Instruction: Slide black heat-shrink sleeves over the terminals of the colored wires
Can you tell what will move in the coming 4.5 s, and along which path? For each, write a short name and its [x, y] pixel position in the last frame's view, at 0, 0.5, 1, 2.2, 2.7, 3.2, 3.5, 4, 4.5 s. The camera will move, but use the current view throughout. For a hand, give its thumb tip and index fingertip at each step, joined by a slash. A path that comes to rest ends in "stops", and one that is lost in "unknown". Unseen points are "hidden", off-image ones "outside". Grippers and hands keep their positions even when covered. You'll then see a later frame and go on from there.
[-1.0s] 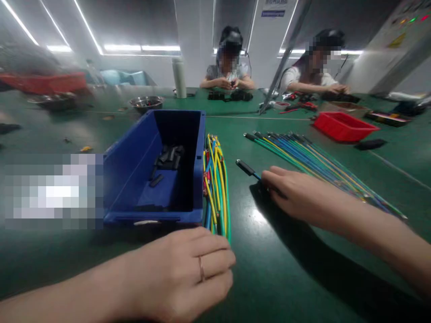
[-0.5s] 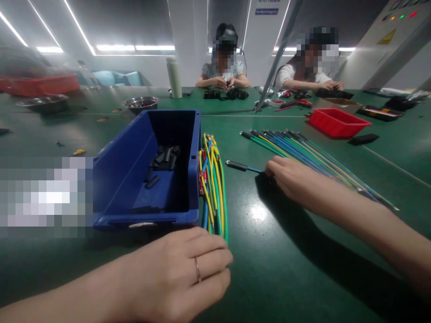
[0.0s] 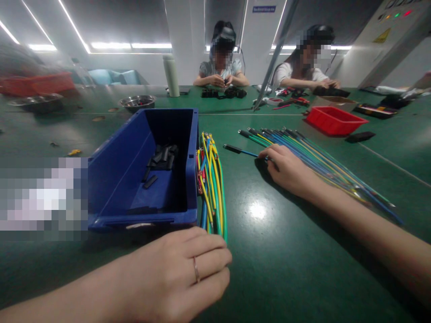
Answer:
blue wire with black sleeve: [264, 159] [312, 169] [315, 171] stops
green-yellow wire with ring terminal: [222, 184] [222, 184] [222, 184] [219, 186] [237, 200] [245, 197] [241, 186] [255, 149] [261, 126]
left hand: [226, 280]/[230, 278] [226, 277]/[226, 278] [226, 280]/[226, 278] [214, 264]/[223, 256] [209, 263]/[221, 255] [216, 269]/[221, 259] [216, 266]/[222, 257] [217, 270]/[222, 260] [222, 279]/[222, 266]
right hand: [268, 161]/[256, 159] [258, 160]/[256, 148] [256, 162]/[253, 154] [226, 209]/[218, 196] [225, 196]/[234, 197] [238, 182]/[230, 173] [231, 185]/[231, 166] [236, 181]/[239, 146] [245, 207]/[235, 219]

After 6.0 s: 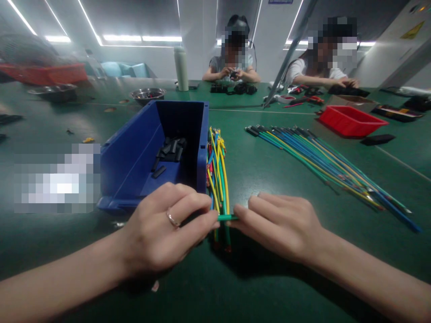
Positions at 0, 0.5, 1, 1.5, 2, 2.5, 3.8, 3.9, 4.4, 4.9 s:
green-yellow wire with ring terminal: [225, 218] [224, 205] [227, 217] [224, 210] [224, 194] [227, 196] [231, 209] [233, 208] [237, 199] [237, 206]
left hand: [209, 217]/[215, 213] [196, 218]/[210, 203] unknown
right hand: [236, 215]/[237, 214] [242, 204]/[241, 207] [238, 214]/[238, 208] [244, 212]/[234, 205] [245, 194]/[239, 188] [250, 197]/[234, 188] [247, 210]/[233, 202] [249, 208]/[233, 200] [254, 198]/[236, 190] [250, 205]/[237, 200]

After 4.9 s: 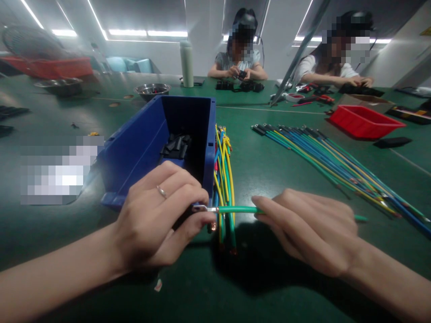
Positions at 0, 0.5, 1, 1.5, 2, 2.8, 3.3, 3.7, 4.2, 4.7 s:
green-yellow wire with ring terminal: [253, 210] [248, 217] [250, 214] [254, 188] [251, 203] [251, 204] [253, 200] stops
black heat-shrink sleeve: hidden hidden hidden hidden hidden hidden hidden [187, 197] [188, 207] [189, 208]
left hand: [210, 212]/[205, 210] [208, 215]/[202, 228] [207, 224]/[197, 205] [178, 179]/[187, 176] [184, 185]/[194, 183] [191, 195]/[184, 205] [191, 192]/[173, 210] [193, 191]/[183, 204] [198, 221]/[195, 207] [195, 211]/[197, 203]
right hand: [266, 209]/[251, 203] [263, 218]/[244, 211] [258, 214]/[253, 213] [260, 191]/[254, 186] [256, 202]/[250, 203] [257, 204]/[250, 201] [260, 199]/[254, 198] stops

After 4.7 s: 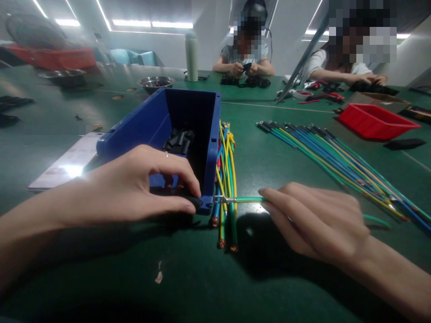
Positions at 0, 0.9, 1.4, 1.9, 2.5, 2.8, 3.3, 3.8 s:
green-yellow wire with ring terminal: [260, 199] [261, 196] [258, 199] [248, 213] [254, 206] [253, 207] [255, 206] [260, 206]
black heat-shrink sleeve: [191, 203] [207, 192] [215, 198] [225, 212] [228, 206] [230, 206] [232, 205] [235, 205]
left hand: [197, 207]/[200, 198] [205, 197]/[211, 189] [213, 207]/[218, 196] [222, 217]/[226, 209] [213, 206]/[219, 202] [213, 209]/[219, 202] [214, 209]/[219, 199] [208, 207]/[212, 202]
right hand: [265, 199]/[262, 198] [271, 197]/[265, 197] [269, 201]/[260, 199] [261, 215]/[250, 212] [265, 210]/[253, 203] [264, 210]/[253, 205] [265, 209]/[254, 201] [264, 212]/[251, 204]

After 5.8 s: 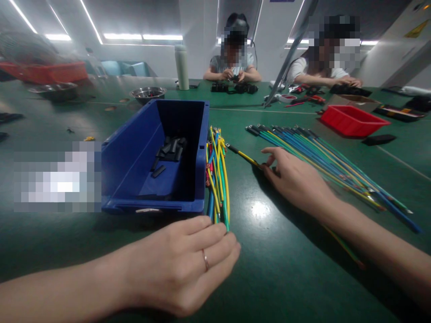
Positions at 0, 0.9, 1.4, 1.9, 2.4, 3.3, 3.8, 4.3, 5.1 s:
green-yellow wire with ring terminal: [263, 169] [278, 165] [286, 154] [286, 153] [298, 161] stops
black heat-shrink sleeve: [233, 149] [240, 140] [252, 132] stops
green-yellow wire with yellow collar: [223, 188] [223, 188] [223, 188] [223, 188] [223, 188] [227, 186] [240, 196] [242, 193] [250, 189]
yellow wire with copper end: hidden hidden hidden hidden [227, 176] [227, 176] [233, 178] [232, 184] [232, 184]
left hand: [231, 269]/[240, 254] [232, 264]/[239, 251] [230, 264]/[236, 252] [230, 264]/[236, 252] [227, 262]/[229, 258] [230, 271]/[245, 256] unknown
right hand: [264, 168]/[261, 157] [294, 173]/[284, 174] [301, 158]/[292, 166] [289, 158]/[288, 164] [242, 198]/[230, 198] [231, 210]/[223, 205] [233, 213]/[239, 202] [241, 203]/[245, 196] [246, 199]/[255, 186]

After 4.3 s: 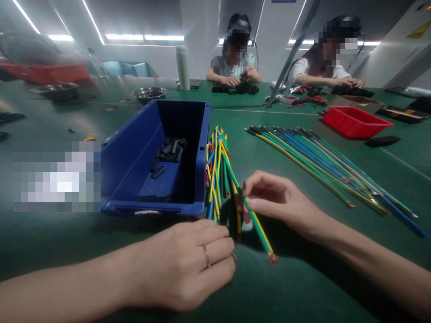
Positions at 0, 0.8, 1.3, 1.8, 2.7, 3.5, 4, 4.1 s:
green-yellow wire with yellow collar: [243, 197] [252, 193] [250, 181] [239, 143] [214, 204] [221, 209] [222, 207] [225, 209]
right hand: [242, 208]/[246, 199] [247, 203]/[257, 189] [244, 198]/[249, 171] [257, 187]/[243, 176] [239, 207]/[221, 202] [230, 213]/[241, 229] [236, 209]/[223, 208] [232, 212]/[228, 214]

